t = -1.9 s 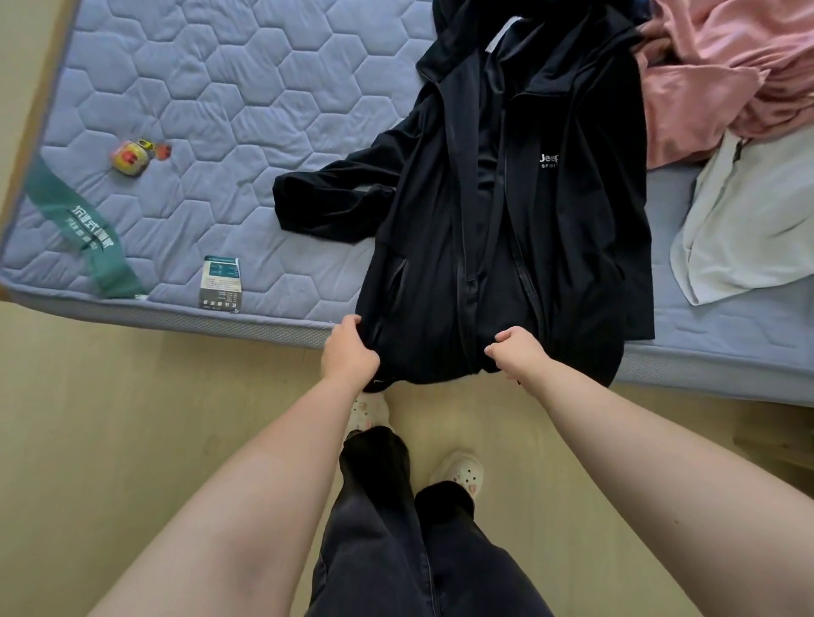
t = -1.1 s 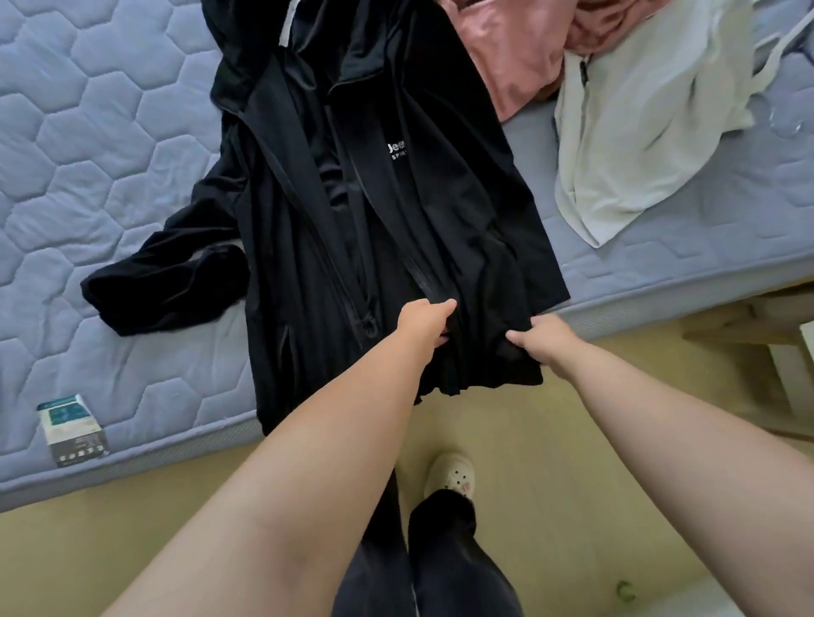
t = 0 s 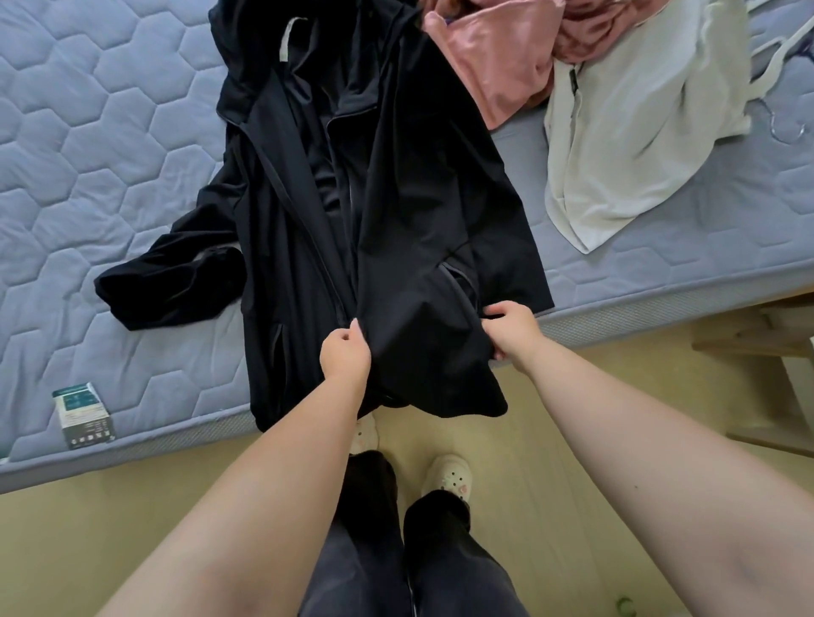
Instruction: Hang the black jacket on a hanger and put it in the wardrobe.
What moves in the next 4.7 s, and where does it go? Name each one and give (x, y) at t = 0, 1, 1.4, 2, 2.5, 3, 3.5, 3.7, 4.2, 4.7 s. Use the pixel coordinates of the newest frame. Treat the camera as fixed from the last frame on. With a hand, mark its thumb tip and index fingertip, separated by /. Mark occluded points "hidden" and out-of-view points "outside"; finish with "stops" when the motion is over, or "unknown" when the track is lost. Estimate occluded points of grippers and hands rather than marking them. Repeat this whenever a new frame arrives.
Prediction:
black hooded jacket: (362, 216) (345, 216) (345, 223) (354, 227) (355, 219) (331, 193) (308, 186) (317, 187) (330, 180) (334, 189)
left hand: (355, 323)/(365, 342) (378, 345)/(372, 344) (380, 360)/(381, 349) (392, 363)/(394, 353) (349, 337)/(359, 322) (211, 203)/(197, 176) (137, 205)/(144, 206) (186, 199)/(173, 163) (269, 85)/(250, 88) (243, 100)/(258, 91)
right hand: (478, 324)/(478, 312) (550, 259)/(543, 261) (439, 343)/(437, 344) (525, 355)/(531, 337) (449, 315)/(453, 289) (294, 188)/(304, 168) (336, 104)/(333, 124) (349, 111)/(362, 107) (442, 34)/(462, 18) (380, 55)/(374, 48)

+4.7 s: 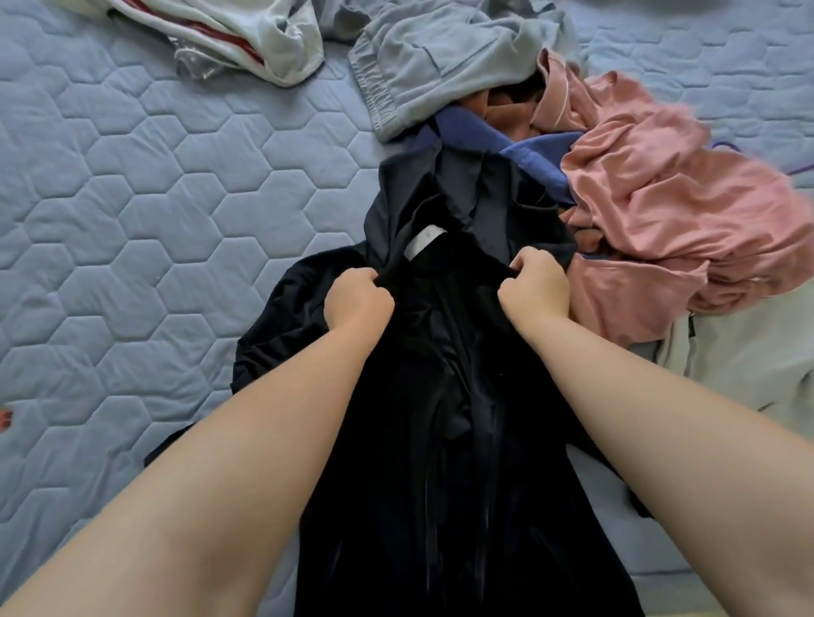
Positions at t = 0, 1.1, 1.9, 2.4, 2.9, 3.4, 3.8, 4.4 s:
black hooded jacket: (445, 401) hidden hidden hidden hidden outside outside outside

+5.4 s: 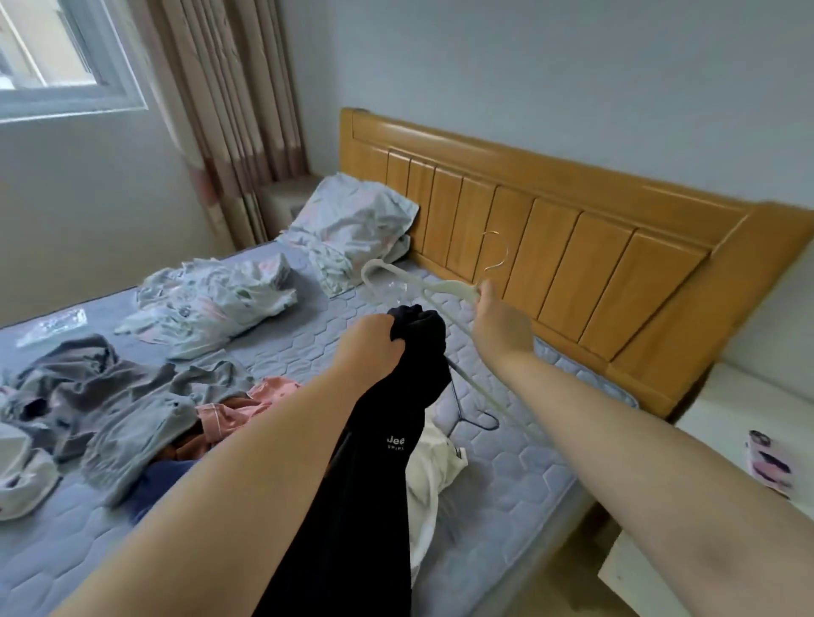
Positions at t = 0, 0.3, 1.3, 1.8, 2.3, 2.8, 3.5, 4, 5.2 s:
black hooded jacket: (375, 464) (409, 426) (677, 406) (590, 437) (567, 461) (605, 445) (627, 348) (603, 297) (543, 360)
white hanger with metal hook: (460, 324) (515, 288) outside (786, 200) (760, 285) (724, 283) (741, 209) (787, 170) (710, 243)
left hand: (394, 335)/(388, 339) (422, 243)/(414, 251) (531, 215)/(500, 222) (611, 169)/(605, 186) (528, 177)/(538, 193) (650, 147)/(672, 167) (735, 111)/(745, 104) (531, 42)/(536, 60) (536, 139)/(514, 165)
right hand: (484, 299)/(483, 292) (510, 248)/(517, 258) outside outside outside (809, 203)/(800, 272) outside outside (784, 161)/(782, 225)

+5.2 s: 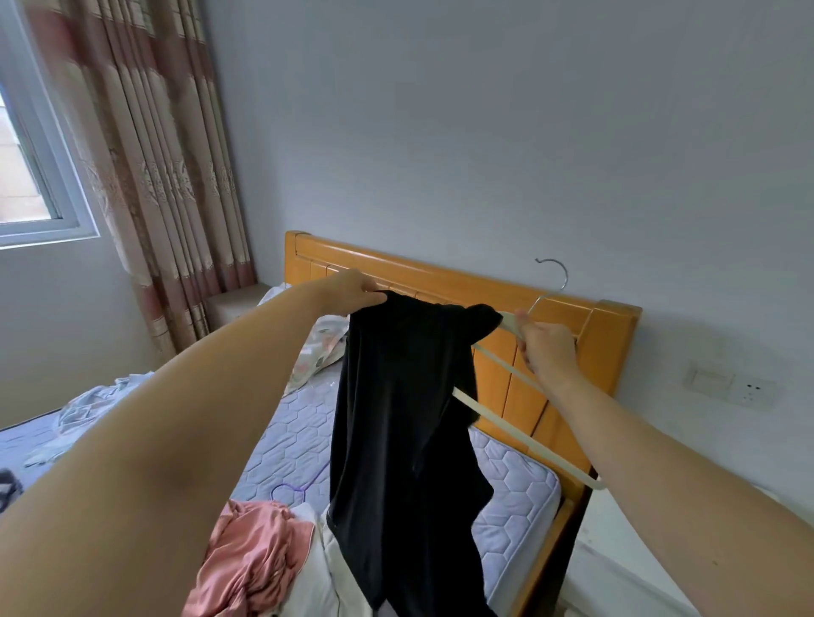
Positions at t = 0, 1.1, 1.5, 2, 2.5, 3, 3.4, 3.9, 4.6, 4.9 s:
black hooded jacket: (407, 452) (397, 463) (400, 461) (414, 440) (417, 448) (399, 465) (403, 470) (417, 503) (405, 504) (405, 484)
white hanger with metal hook: (500, 356) (486, 330) (454, 297) (474, 233) (450, 235) (403, 302) (394, 305) (394, 349) (421, 369) (411, 360)
left hand: (384, 295)/(374, 309) (441, 297)/(422, 313) (414, 296)/(408, 300) (428, 238)/(427, 251) (413, 248)/(414, 263) (374, 306)/(374, 310) (363, 311)/(366, 314) (366, 354)/(357, 356) (377, 369)/(354, 373) (369, 369)/(346, 372)
right hand: (518, 308)/(521, 347) (492, 263)/(495, 307) (500, 301)/(497, 294) (480, 418)/(484, 408) (456, 437)/(448, 426) (493, 365)/(511, 368) (514, 369)/(518, 382) (505, 380)/(511, 390) (503, 337)/(515, 343) (493, 301)/(496, 311)

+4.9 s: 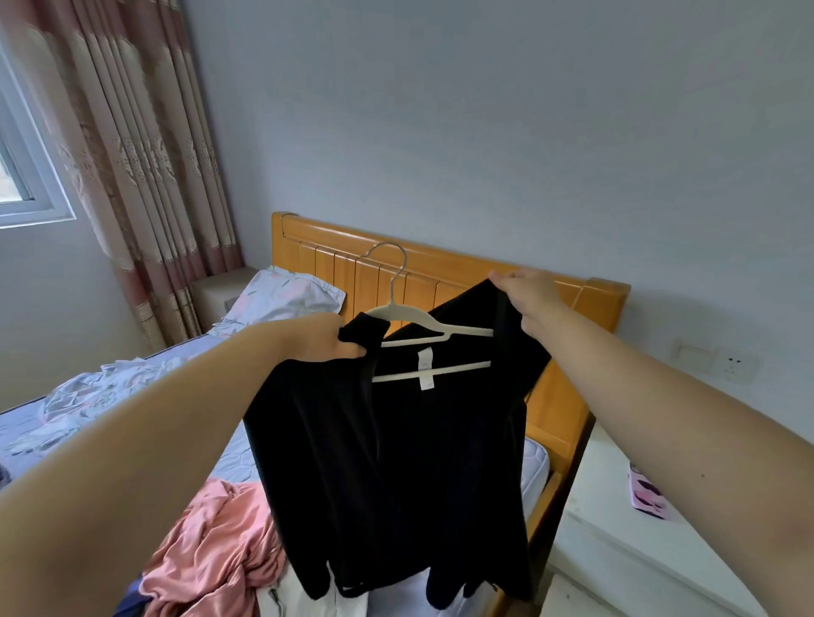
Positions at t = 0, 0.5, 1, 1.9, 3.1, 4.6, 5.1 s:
black hooded jacket: (401, 458) (381, 461) (381, 475) (394, 463) (413, 445) (426, 465) (443, 469)
white hanger with metal hook: (404, 336) (415, 345) (398, 349) (427, 356) (430, 312) (441, 330) (433, 317)
left hand: (362, 346)/(339, 350) (379, 351)/(347, 357) (363, 340)/(326, 339) (385, 357)/(359, 347) (392, 317)/(380, 322) (400, 333)/(390, 334) (382, 322)/(384, 298)
right hand: (487, 276)/(490, 285) (469, 269)/(477, 274) (493, 388)/(505, 382) (489, 307)/(489, 309) (454, 314)/(461, 318) (478, 293)/(474, 291) (470, 316)/(468, 305)

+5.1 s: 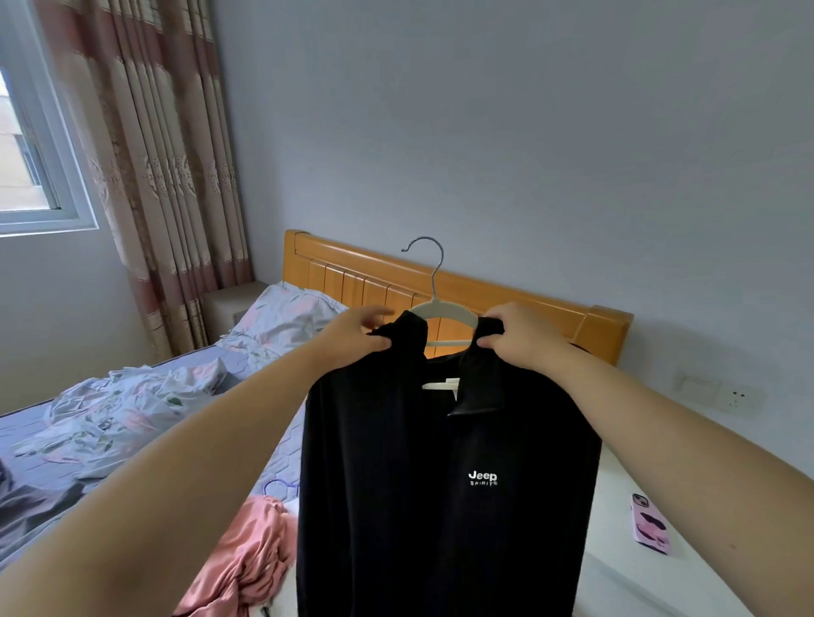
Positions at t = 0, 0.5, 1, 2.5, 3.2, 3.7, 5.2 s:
black hooded jacket: (445, 483) (448, 476) (447, 467) (439, 489) (444, 487) (430, 488) (439, 475)
white hanger with metal hook: (440, 336) (430, 338) (457, 334) (454, 352) (454, 343) (456, 364) (471, 354)
left hand: (391, 338)/(395, 315) (383, 327)/(375, 341) (365, 338)/(370, 339) (378, 344)/(375, 342) (389, 300)/(385, 320) (400, 321)/(419, 322) (375, 331)/(371, 348)
right hand: (475, 336)/(474, 325) (471, 335)/(477, 327) (498, 342)/(504, 330) (497, 354)/(496, 348) (495, 347)/(486, 337) (475, 376)/(471, 374) (494, 359)/(494, 349)

